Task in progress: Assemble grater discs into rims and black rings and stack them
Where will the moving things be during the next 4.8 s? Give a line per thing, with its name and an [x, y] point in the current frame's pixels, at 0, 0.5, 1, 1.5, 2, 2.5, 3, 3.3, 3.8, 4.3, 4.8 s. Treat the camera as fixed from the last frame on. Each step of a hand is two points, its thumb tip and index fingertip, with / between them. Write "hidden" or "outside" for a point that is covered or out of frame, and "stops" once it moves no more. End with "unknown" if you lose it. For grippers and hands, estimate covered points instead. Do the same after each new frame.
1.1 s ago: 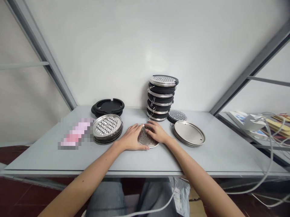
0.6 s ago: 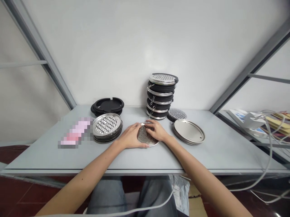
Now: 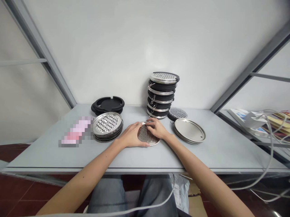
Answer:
perforated grater disc in steel rim: [148, 134] [148, 134] [148, 134] [148, 134] [147, 133] [144, 126] stops
left hand: [148, 147]/[143, 123] [148, 147]/[144, 123] [148, 147]/[144, 123] [148, 147]/[145, 123] [147, 146]/[145, 122] [143, 136]/[142, 121] stops
right hand: [148, 127]/[144, 125] [151, 127]/[145, 119] [149, 128]/[144, 122] [149, 129]/[145, 126] [150, 124]/[147, 120] [150, 126]/[148, 123] [151, 127]/[150, 122] [153, 127]/[151, 122] [154, 126]/[151, 123] stops

